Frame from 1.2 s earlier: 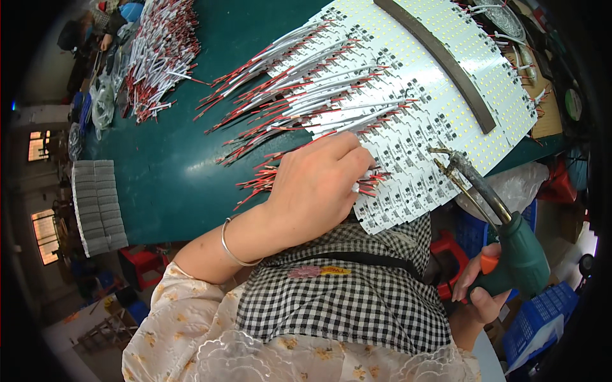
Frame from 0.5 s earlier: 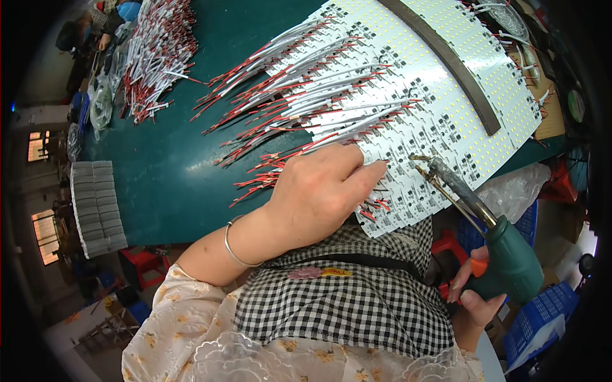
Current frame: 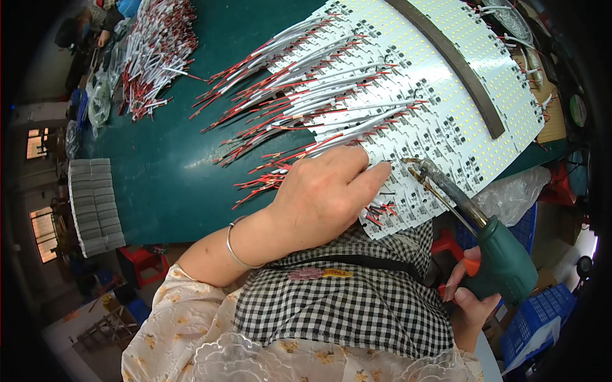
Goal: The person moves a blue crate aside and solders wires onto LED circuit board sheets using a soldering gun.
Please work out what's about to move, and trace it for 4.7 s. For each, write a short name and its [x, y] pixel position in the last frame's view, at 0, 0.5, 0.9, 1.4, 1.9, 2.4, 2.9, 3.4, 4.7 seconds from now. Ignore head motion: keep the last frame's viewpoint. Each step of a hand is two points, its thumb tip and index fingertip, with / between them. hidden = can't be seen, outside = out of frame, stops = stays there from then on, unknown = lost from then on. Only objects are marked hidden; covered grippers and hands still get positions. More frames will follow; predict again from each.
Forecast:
green soldering gun: [496, 241] [490, 236] [502, 235] [508, 245] [490, 252] [518, 247] [526, 239] [519, 237] [504, 242]
handful of red and white wires: [333, 194] [333, 193] [332, 193] [334, 187] [335, 193] [337, 196] [329, 178] [338, 165] [341, 176]
left hand: [359, 189]/[384, 169] [356, 190]/[384, 167] [356, 189]/[384, 168] [348, 186]/[388, 168] [348, 191]/[391, 173] [353, 194]/[390, 175] [358, 168]/[378, 153] [377, 169]/[377, 153] [350, 169]/[394, 159]
right hand: [460, 289]/[473, 246] [452, 284]/[463, 256] [459, 285]/[470, 253] [470, 293]/[482, 249] [455, 292]/[466, 269] [477, 297]/[488, 253] [487, 294]/[498, 244] [483, 290]/[492, 243] [468, 288]/[481, 246]

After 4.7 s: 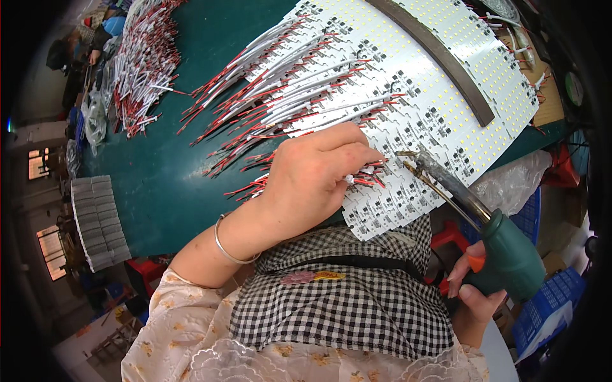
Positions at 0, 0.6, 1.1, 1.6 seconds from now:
green soldering gun: [502, 236] [491, 228] [512, 224] [500, 226]

